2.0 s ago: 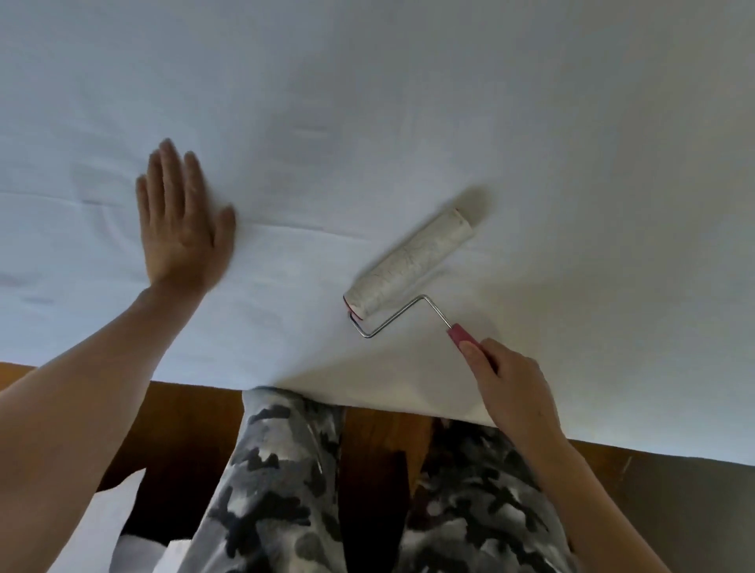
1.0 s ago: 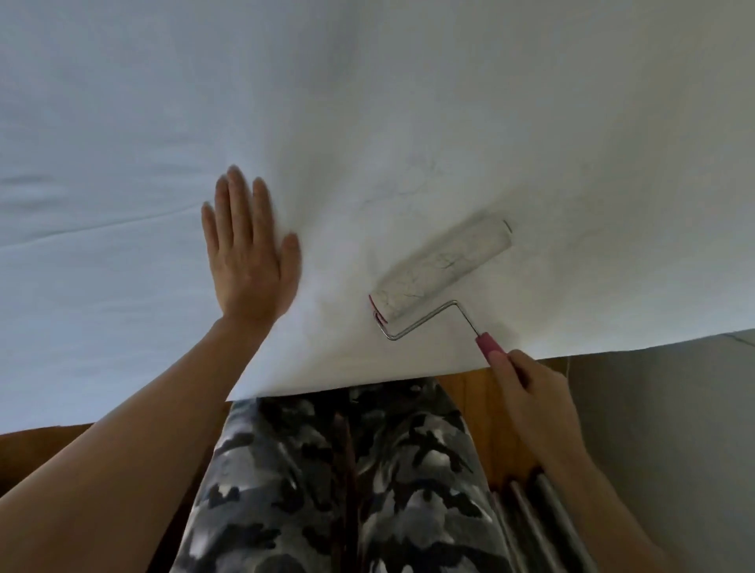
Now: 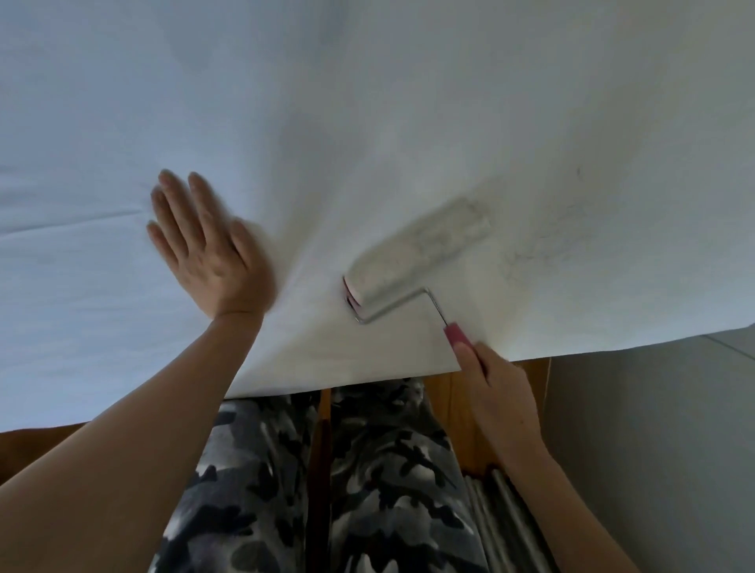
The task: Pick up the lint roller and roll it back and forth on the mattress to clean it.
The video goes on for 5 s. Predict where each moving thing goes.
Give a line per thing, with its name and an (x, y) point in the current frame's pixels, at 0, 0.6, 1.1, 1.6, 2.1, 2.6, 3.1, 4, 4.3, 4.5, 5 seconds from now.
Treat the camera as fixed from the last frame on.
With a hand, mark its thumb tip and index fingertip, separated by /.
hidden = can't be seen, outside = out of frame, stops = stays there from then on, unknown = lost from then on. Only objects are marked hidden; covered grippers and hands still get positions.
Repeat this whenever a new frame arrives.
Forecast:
white lint roller with pink handle: (419, 256) (330, 80) (356, 161) (351, 305) (129, 111) (379, 323) (206, 153) (291, 243) (372, 314) (416, 346) (273, 362)
left hand: (226, 216)/(182, 179) (225, 217)/(183, 177) (226, 221)/(188, 177) (183, 222)/(153, 175) (106, 230)/(65, 187) (107, 230)/(63, 185) (114, 227)/(71, 183) (153, 265)/(106, 224) (214, 310)/(167, 278) (211, 322)/(175, 283) (109, 357)/(53, 328)
right hand: (456, 351)/(456, 372) (370, 175)/(382, 227) (385, 261)/(386, 301) (386, 387)/(395, 412) (226, 165)/(255, 218) (417, 404)/(422, 414) (279, 231)/(309, 261) (351, 319)/(370, 347) (419, 397)/(422, 408) (457, 423)/(461, 442) (343, 409)/(374, 405)

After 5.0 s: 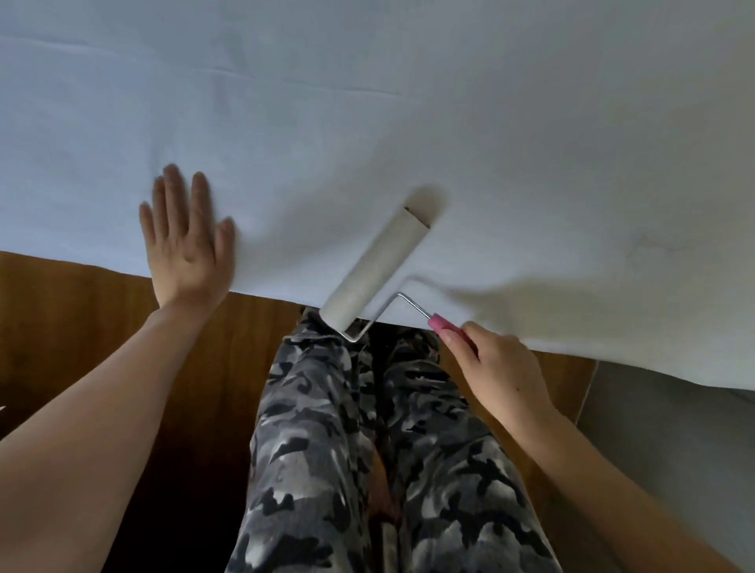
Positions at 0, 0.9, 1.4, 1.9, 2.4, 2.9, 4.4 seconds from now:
white lint roller with pink handle: (377, 273) (432, 328) (525, 181) outside outside (503, 151) outside
left hand: (228, 216)/(197, 169) (191, 230)/(140, 208) (365, 188)/(340, 140) (417, 32)/outside (414, 36)/outside (404, 25)/outside (602, 153)/(600, 104)
right hand: (443, 332)/(460, 351) (490, 396)/(496, 421) (551, 290)/(523, 311) (536, 18)/(515, 75) outside (504, 236)/(492, 257) outside/(746, 336)

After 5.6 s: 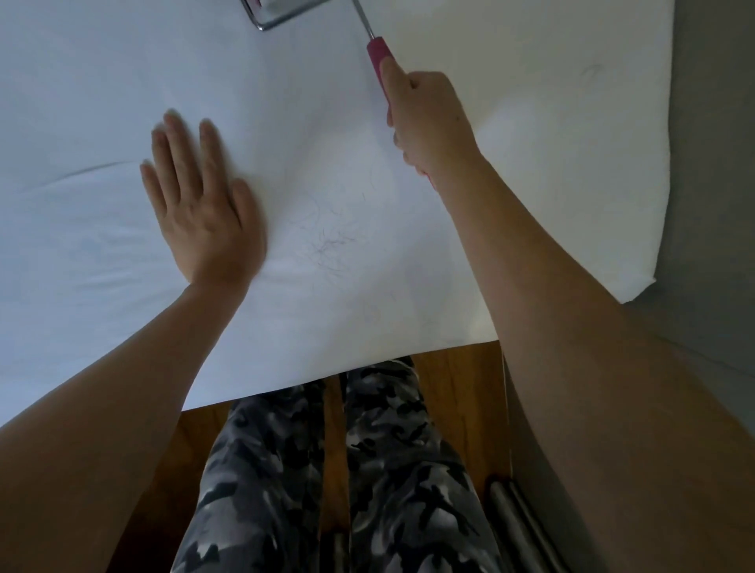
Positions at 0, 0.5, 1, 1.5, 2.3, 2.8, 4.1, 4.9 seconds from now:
white lint roller with pink handle: (330, 1) (443, 214) (405, 300) (199, 124) (401, 311) (261, 174) (133, 73) (462, 291)
left hand: (223, 180)/(192, 121) (222, 180)/(191, 121) (218, 182)/(194, 122) (141, 207)/(107, 154) (142, 215)/(106, 162) (104, 220)/(54, 170) (98, 223)/(45, 176) (343, 313)/(326, 261)
right hand: (386, 60)/(387, 112) (478, 313)/(477, 346) (464, 393)/(463, 414) (272, 191)/(311, 245) (455, 398)/(460, 417) (320, 248)/(348, 294) (221, 141)/(253, 198) (498, 392)/(478, 406)

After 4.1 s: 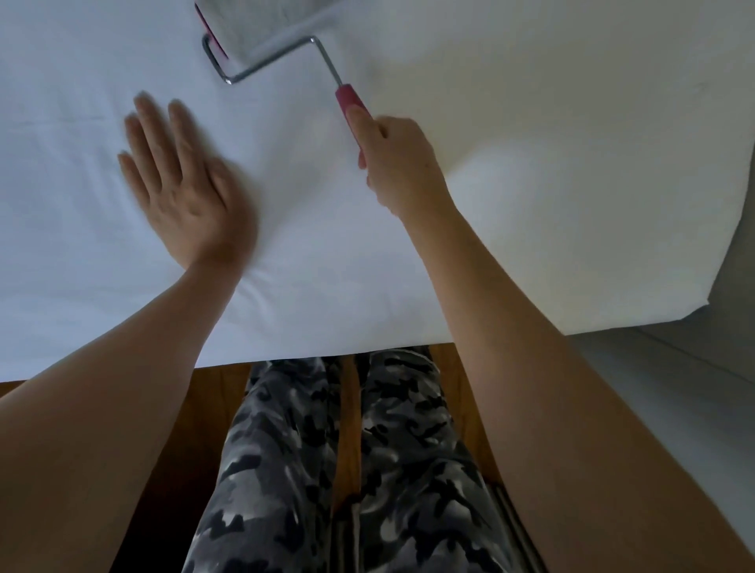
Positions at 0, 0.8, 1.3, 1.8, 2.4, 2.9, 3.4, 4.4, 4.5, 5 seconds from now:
white lint roller with pink handle: (287, 9) (537, 283) (551, 86) (541, 210) (538, 236) (513, 45) (520, 282) (403, 289) (422, 318) (537, 304)
left hand: (199, 159)/(156, 103) (415, 289)/(408, 234) (428, 269)/(408, 215) (423, 268)/(400, 214) (383, 256)/(359, 203) (239, 206)/(200, 154) (238, 207)/(203, 154) (166, 227)/(117, 180) (166, 227)/(114, 180) (262, 192)/(210, 146)
right hand: (346, 96)/(362, 158) (563, 385)/(537, 397) (549, 174)/(533, 232) (549, 307)/(537, 338) (559, 327)/(545, 358) (522, 153)/(509, 201) (528, 384)/(508, 403) (449, 367)/(447, 387) (471, 403)/(471, 426) (542, 406)/(531, 432)

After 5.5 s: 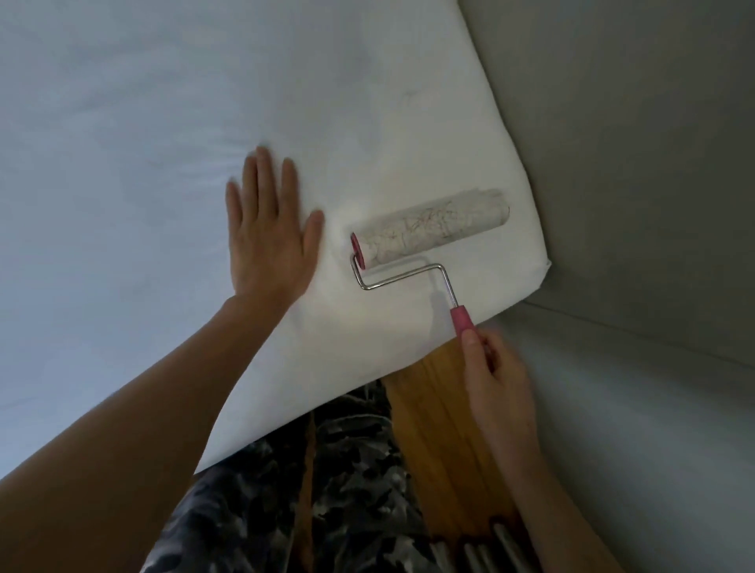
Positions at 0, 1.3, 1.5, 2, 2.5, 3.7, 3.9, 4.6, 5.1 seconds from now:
white lint roller with pink handle: (433, 230) (442, 161) (454, 179) outside (471, 278) (379, 288) (435, 371) (64, 62) (233, 235)
left hand: (314, 208)/(280, 160) (294, 184)/(267, 131) (297, 184)/(269, 132) (294, 181)/(267, 129) (332, 218)/(312, 161) (197, 255)/(162, 208) (209, 254)/(174, 206) (338, 449)/(353, 415) (69, 259)/(32, 218)
right hand: (468, 333)/(456, 358) (489, 250)/(486, 212) (500, 266)/(498, 227) (371, 59)/(368, 5) (510, 376)/(514, 330) (425, 381)/(426, 335) (480, 470)/(474, 424) (174, 142)/(170, 87) (294, 326)/(289, 277)

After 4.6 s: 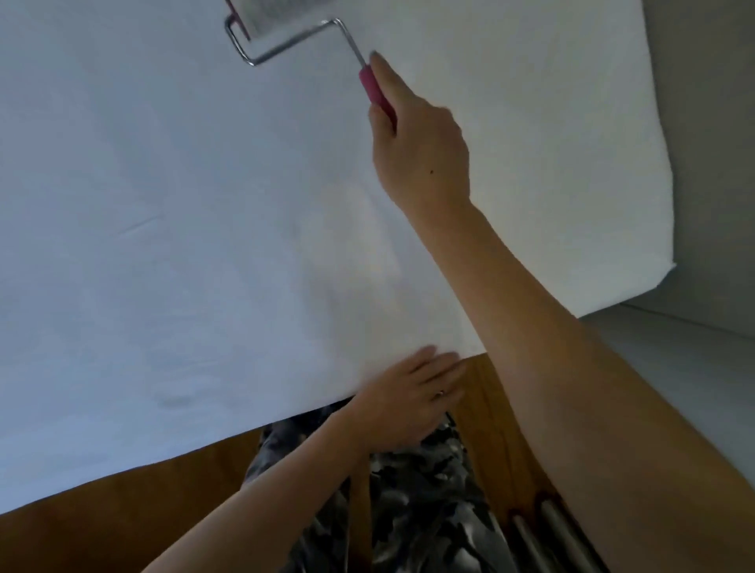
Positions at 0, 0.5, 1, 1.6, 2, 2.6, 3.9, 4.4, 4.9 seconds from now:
white lint roller with pink handle: (309, 4) (396, 193) (435, 267) (349, 126) (443, 289) (273, 12) (264, 41) (360, 186) (344, 112)
left hand: (442, 413)/(455, 384) (237, 196)/(211, 152) (246, 192)/(221, 148) (224, 196)/(195, 148) (225, 203)/(196, 156) (224, 210)/(201, 162) (196, 221)/(169, 175) (208, 213)/(170, 172) (233, 160)/(207, 114)
right hand: (380, 95)/(384, 41) (443, 289)/(445, 242) (472, 363)/(472, 320) (392, 220)/(393, 175) (481, 395)/(484, 347) (333, 113)/(332, 64) (326, 131)/(319, 86) (398, 287)/(399, 242) (370, 217)/(377, 175)

